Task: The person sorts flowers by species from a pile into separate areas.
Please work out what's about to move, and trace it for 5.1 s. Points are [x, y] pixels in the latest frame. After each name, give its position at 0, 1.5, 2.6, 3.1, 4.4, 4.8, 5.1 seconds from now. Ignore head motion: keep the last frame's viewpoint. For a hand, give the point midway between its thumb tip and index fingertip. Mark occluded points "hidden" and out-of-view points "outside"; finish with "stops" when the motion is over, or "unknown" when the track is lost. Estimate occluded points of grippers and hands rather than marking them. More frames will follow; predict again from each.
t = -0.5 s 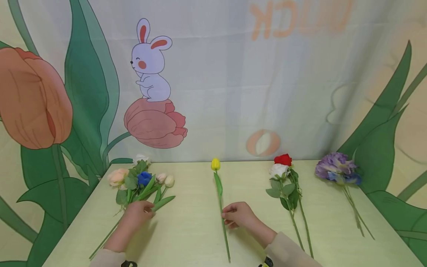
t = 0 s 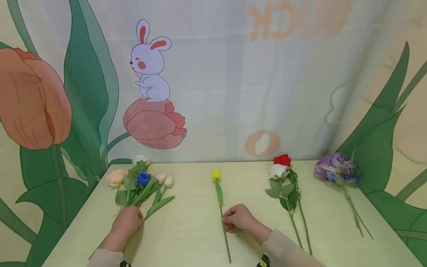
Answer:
cream white tulip: hidden [180, 179] [210, 181] [217, 181] [231, 202] [231, 201] [227, 201]
right hand: [221, 214] [222, 210] [210, 206] [218, 204] [234, 216] stops

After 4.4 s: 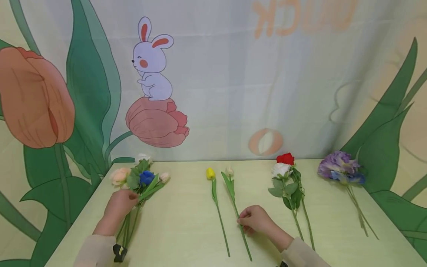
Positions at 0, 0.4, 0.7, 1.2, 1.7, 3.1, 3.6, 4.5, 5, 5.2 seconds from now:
pale pink tulip: [141, 198] [141, 198] [142, 195] [145, 189] [163, 176] [223, 182] [225, 196] [222, 201] stops
blue rose: [145, 183] [145, 183] [145, 183] [145, 183] [145, 183] [145, 183] [145, 183] [145, 183] [146, 189] [146, 192]
right hand: [237, 215] [236, 215] [234, 216] [232, 217] [231, 208] [220, 203] [227, 214] [226, 218] stops

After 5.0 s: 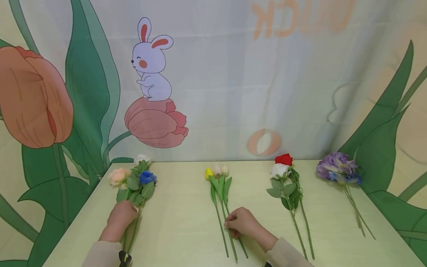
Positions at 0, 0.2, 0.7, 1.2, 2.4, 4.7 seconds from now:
blue rose: [144, 200] [144, 199] [146, 198] [158, 187] [207, 164] [294, 194]
right hand: [224, 218] [224, 219] [225, 219] [222, 214] [209, 192] [292, 212]

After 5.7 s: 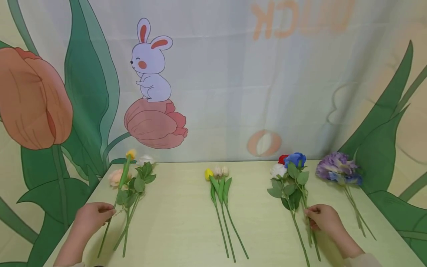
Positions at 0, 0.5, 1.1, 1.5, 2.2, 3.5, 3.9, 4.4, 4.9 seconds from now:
orange-yellow tulip: [120, 189] [128, 184] [156, 171] [184, 169] [212, 178] [236, 204] stops
left hand: [123, 204] [133, 198] [161, 193] [188, 192] [215, 199] [148, 203] [133, 210] [135, 218] [135, 213]
right hand: [298, 206] [295, 209] [288, 196] [255, 196] [218, 189] [237, 208] [237, 210] [237, 211] [238, 206]

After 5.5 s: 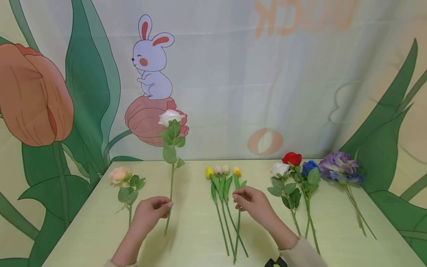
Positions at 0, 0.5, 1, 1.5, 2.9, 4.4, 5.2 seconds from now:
white rose: [172, 159] [214, 163] [249, 171] [288, 194] [304, 212] [294, 207] [294, 207]
peach rose: [129, 198] [129, 198] [129, 198] [129, 198] [129, 198] [125, 183] [187, 157]
left hand: [175, 198] [218, 206] [208, 210] [140, 211] [134, 217] [134, 203] [191, 190]
right hand: [231, 191] [218, 188] [242, 194] [284, 216] [298, 236] [293, 213] [248, 195]

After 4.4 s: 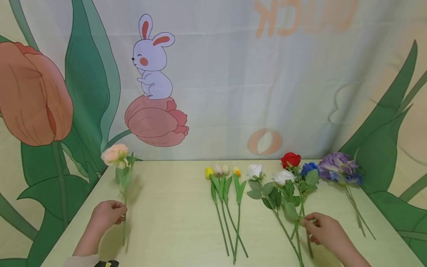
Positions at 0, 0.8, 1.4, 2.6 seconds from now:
peach rose: [125, 183] [187, 157] [228, 167] [279, 183]
left hand: [133, 203] [191, 190] [222, 200] [143, 204]
right hand: [293, 214] [248, 195] [220, 189] [274, 193]

